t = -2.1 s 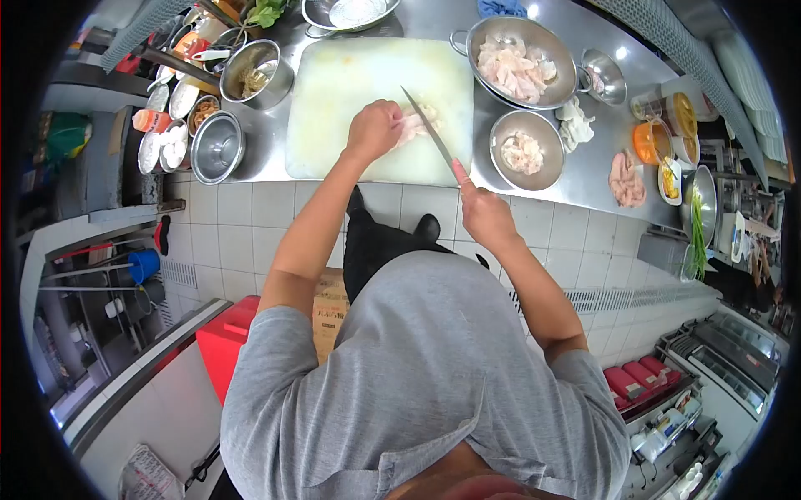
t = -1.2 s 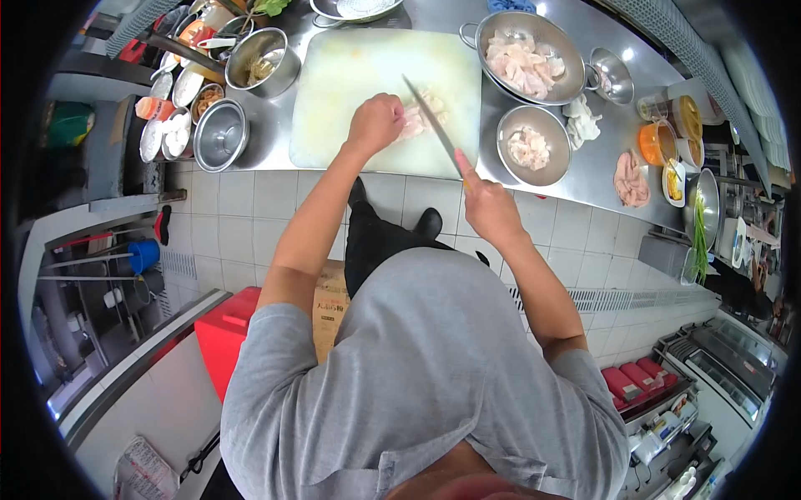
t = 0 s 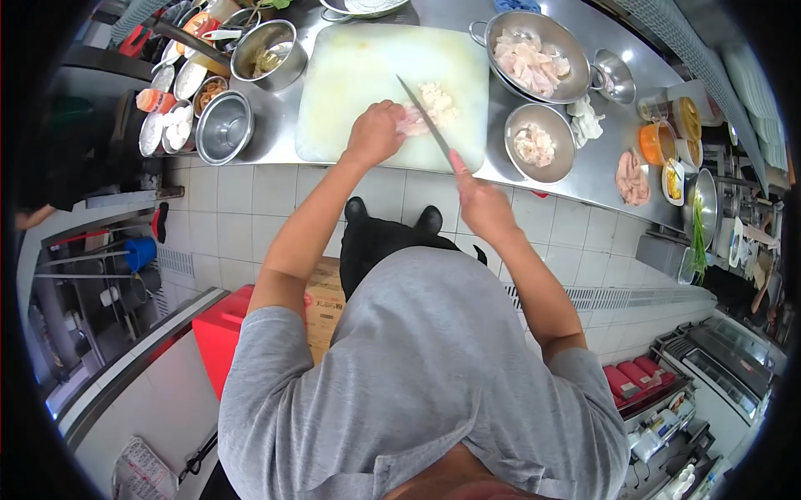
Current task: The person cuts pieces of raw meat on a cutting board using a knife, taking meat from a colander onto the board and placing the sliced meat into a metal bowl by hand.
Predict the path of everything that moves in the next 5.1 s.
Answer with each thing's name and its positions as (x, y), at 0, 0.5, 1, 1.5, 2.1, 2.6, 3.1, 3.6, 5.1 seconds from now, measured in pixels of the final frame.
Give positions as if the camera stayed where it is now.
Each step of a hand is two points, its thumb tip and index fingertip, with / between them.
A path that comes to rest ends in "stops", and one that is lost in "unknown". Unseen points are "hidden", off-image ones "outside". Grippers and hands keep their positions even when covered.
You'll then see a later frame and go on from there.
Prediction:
long knife with yellow handle: (439, 137) (450, 133) (447, 129) (450, 140) (427, 131) (430, 132) (429, 127) (419, 129) (422, 135)
left hand: (400, 132)/(399, 117) (401, 135)/(397, 123) (400, 129)/(393, 118) (406, 115)/(397, 92) (388, 126)/(382, 115) (379, 125)/(375, 116) (380, 127)/(375, 121) (372, 134)/(368, 129) (367, 143)/(360, 134)
right hand: (464, 190)/(454, 149) (470, 192)/(467, 148) (466, 193)/(462, 143) (462, 198)/(466, 154) (456, 186)/(444, 140) (461, 186)/(446, 140) (461, 191)/(446, 138) (448, 200)/(436, 148) (460, 181)/(439, 135)

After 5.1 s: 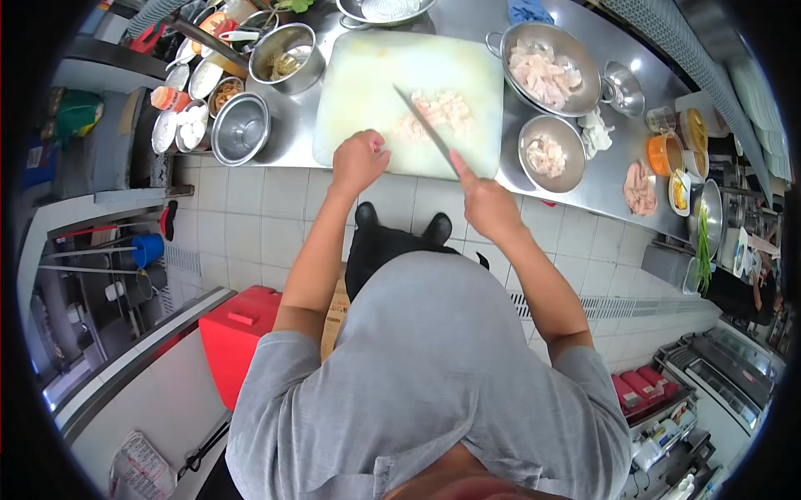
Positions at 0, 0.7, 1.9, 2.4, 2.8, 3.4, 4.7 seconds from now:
long knife with yellow handle: (439, 144) (451, 142) (476, 179) (396, 166) (463, 158) (561, 192) (577, 214)
small heap of diced raw meat: (436, 117) (436, 117) (414, 130) (403, 129) (474, 104) (547, 157) (547, 157)
left hand: (385, 149)/(377, 140) (385, 150)/(377, 138) (386, 129)/(403, 106) (393, 145)/(396, 103) (468, 127)/(478, 82) (410, 110)/(413, 92) (546, 130)/(547, 118)
right hand: (475, 190)/(456, 145) (482, 204)/(465, 152) (477, 243)/(487, 198) (386, 216)/(407, 174) (441, 208)/(478, 165) (544, 241)/(567, 207) (566, 268)/(586, 235)

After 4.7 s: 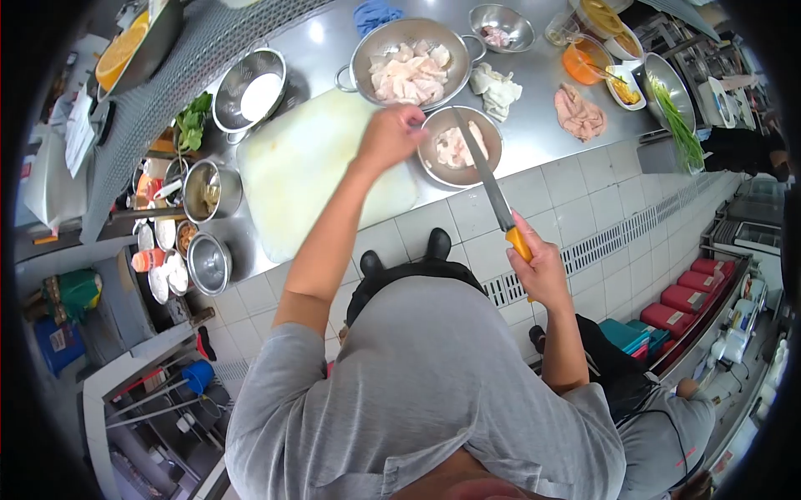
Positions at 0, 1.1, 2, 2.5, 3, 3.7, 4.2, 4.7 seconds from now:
long knife with yellow handle: (494, 195) (515, 180) (515, 180) (504, 178) (378, 206) (403, 189) (412, 196) (408, 201)
clump of raw pink meat: hidden hidden (414, 84) (353, 85) (325, 163) (337, 156) (346, 159) (336, 158)
small piece of raw pink meat: hidden hidden hidden (339, 77) (280, 197) (260, 198) stops
left hand: (424, 132)/(420, 120) (387, 86)/(384, 76) (408, 90)/(415, 80) (356, 69)/(353, 72) (299, 177)/(298, 175) (336, 152)/(331, 150) (334, 161)/(328, 149) (278, 172)/(264, 169)
right hand: (511, 252)/(513, 210) (529, 230)/(531, 194) (525, 234)/(531, 199) (516, 232)/(520, 193) (426, 240)/(396, 204) (435, 228)/(418, 186) (445, 233)/(426, 195) (452, 243)/(430, 203)

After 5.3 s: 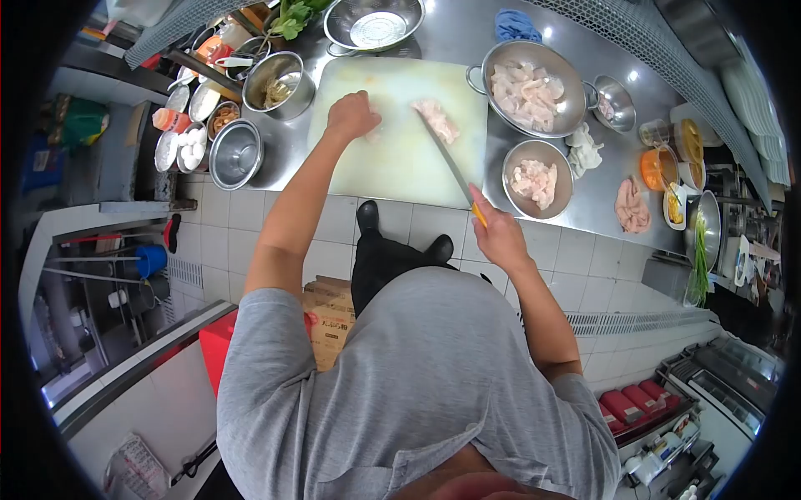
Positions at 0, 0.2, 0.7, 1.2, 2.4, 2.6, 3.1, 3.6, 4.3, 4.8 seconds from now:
long knife with yellow handle: (457, 175) (467, 173) (469, 179) (472, 183) (461, 144) (450, 165) (452, 166) (446, 162) (447, 170) (473, 157)
small piece of raw pink meat: (373, 129) (393, 119) (422, 137) (433, 135) (433, 137) (429, 144) (430, 144) (441, 136) (440, 134) hidden
left hand: (374, 116)/(362, 108) (398, 122)/(395, 118) (409, 123)/(407, 113) (410, 139)/(414, 125) (418, 149)/(417, 141) (418, 147)/(415, 141) (421, 147)/(417, 141) (426, 151)/(425, 144) (424, 152)/(423, 148) (434, 143)/(438, 132)
right hand: (477, 223)/(473, 184) (483, 221)/(484, 181) (483, 226)/(485, 186) (490, 233)/(489, 191) (473, 208)/(477, 164) (471, 216)/(464, 178) (482, 226)/(468, 178) (472, 220)/(458, 175) (476, 224)/(462, 179) (483, 205)/(487, 161)

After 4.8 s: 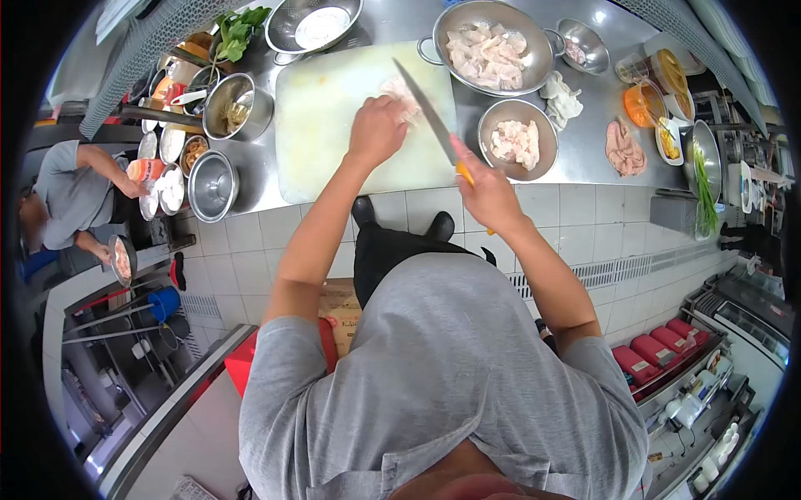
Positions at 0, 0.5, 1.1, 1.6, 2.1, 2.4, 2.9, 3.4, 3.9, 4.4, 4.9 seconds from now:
long knife with yellow handle: (441, 132) (465, 151) (451, 146) (435, 132) (413, 110) (430, 125) (429, 140) (407, 111) (422, 137) (414, 130) (436, 114)
clump of raw pink meat: (403, 97) (414, 103) (417, 119) (414, 119) (409, 112) (406, 117) (410, 118) (414, 114) stops
left hand: (400, 127)/(402, 114) (404, 103)/(404, 92) (409, 121)/(405, 114) (411, 121)/(405, 112) (407, 122)/(401, 113) (396, 116)/(393, 106) (398, 122)/(394, 112) (397, 120)/(394, 112) (394, 118)/(390, 111) (395, 119)/(389, 112) (396, 115)/(394, 105)
right hand: (463, 180)/(456, 134) (487, 205)/(484, 161) (478, 201)/(470, 156) (468, 184)/(451, 141) (440, 160)/(425, 120) (454, 177)/(444, 133) (458, 191)/(443, 148) (435, 163)/(420, 122) (451, 186)/(439, 145) (443, 182)/(429, 141) (452, 162)/(449, 116)

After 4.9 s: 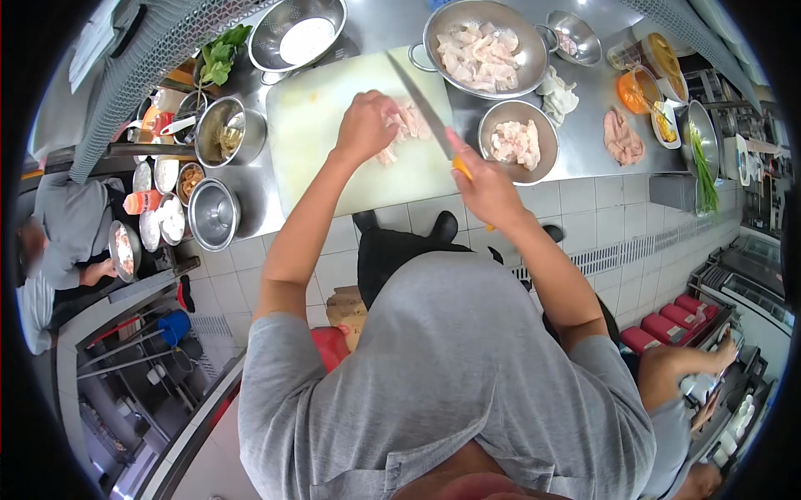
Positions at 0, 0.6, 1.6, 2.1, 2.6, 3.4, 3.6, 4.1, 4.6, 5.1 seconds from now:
long knife with yellow handle: (436, 126) (446, 152) (447, 136) (460, 153) (469, 156) (458, 144) (456, 138) (443, 155) (432, 147) (431, 146)
clump of raw pink meat: (407, 122) (413, 125) (400, 124) (406, 129) (414, 130) (402, 131) (405, 132) (397, 141) (396, 145) (403, 132)
left hand: (393, 128)/(390, 117) (413, 131)/(414, 123) (382, 96)/(391, 79) (389, 133)/(409, 106) (408, 137)/(418, 114) (396, 132)/(388, 114) (397, 138)/(395, 120) (375, 152)/(372, 142) (373, 169)/(383, 149) (389, 153)/(384, 133)
right hand: (456, 174)/(450, 127) (470, 201)/(461, 159) (467, 188)/(464, 143) (478, 205)/(476, 163) (484, 207)/(486, 165) (480, 197)/(473, 157) (473, 198)/(473, 154) (463, 207)/(460, 167) (449, 203)/(446, 161) (452, 197)/(446, 152)

